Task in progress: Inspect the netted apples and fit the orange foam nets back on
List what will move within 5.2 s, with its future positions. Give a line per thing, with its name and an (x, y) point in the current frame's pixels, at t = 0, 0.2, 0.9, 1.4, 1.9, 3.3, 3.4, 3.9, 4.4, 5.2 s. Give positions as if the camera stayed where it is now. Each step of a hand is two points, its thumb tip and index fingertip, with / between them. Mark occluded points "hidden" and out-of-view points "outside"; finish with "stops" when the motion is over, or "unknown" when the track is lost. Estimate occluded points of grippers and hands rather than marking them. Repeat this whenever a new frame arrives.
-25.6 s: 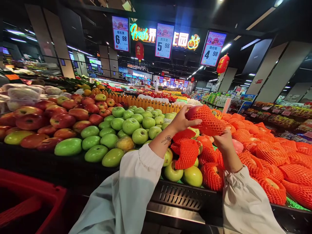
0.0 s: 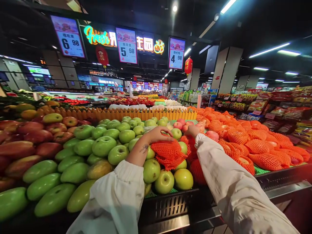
yellowish-red apple: (185, 129) (185, 129) (181, 129) (174, 134) (168, 124) (171, 135) (172, 135) (172, 134) (171, 132) (170, 124)
orange foam net: hidden hidden hidden hidden (183, 128) (180, 122) (179, 123) (181, 129) (182, 127) (182, 132)
left hand: (174, 141)/(172, 138) (171, 148)/(168, 143) (171, 136)/(171, 131) (178, 143)/(176, 130) (171, 135)/(169, 117) (174, 146)/(173, 130) (174, 146)/(173, 130) (175, 145)/(173, 127) (174, 144)/(172, 127) (172, 135)/(168, 117)
right hand: (186, 135)/(188, 132) (187, 131)/(190, 129) (180, 137)/(183, 123) (176, 147)/(173, 127) (185, 126)/(185, 122) (185, 126)/(185, 122) (183, 128)/(185, 125) (186, 132)/(186, 131) (184, 127)/(185, 131) (180, 135)/(179, 132)

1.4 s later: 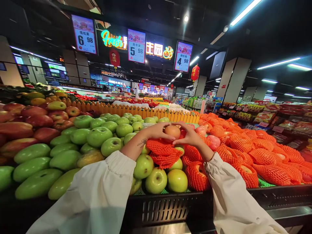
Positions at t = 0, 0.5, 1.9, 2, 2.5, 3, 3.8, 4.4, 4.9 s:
yellowish-red apple: (172, 132) (167, 122) (169, 132) (169, 132) (169, 131) (169, 130) (169, 121) (169, 124) (167, 127)
orange foam net: hidden (182, 127) (179, 120) (178, 121) (179, 128) (181, 125) (181, 130) (179, 130) (177, 129)
left hand: (174, 141)/(175, 129) (169, 133)/(168, 114) (171, 144)/(171, 127) (171, 144)/(171, 128) (171, 143)/(172, 125) (171, 142)/(171, 125) (170, 132)/(167, 114) (168, 134)/(169, 122) (173, 141)/(172, 124)
right hand: (172, 145)/(171, 124) (184, 125)/(185, 121) (184, 124)/(184, 121) (182, 126)/(184, 125) (184, 131)/(184, 130) (183, 126)/(183, 130) (178, 133)/(178, 130) (177, 134)/(182, 134) (177, 131)/(177, 132)

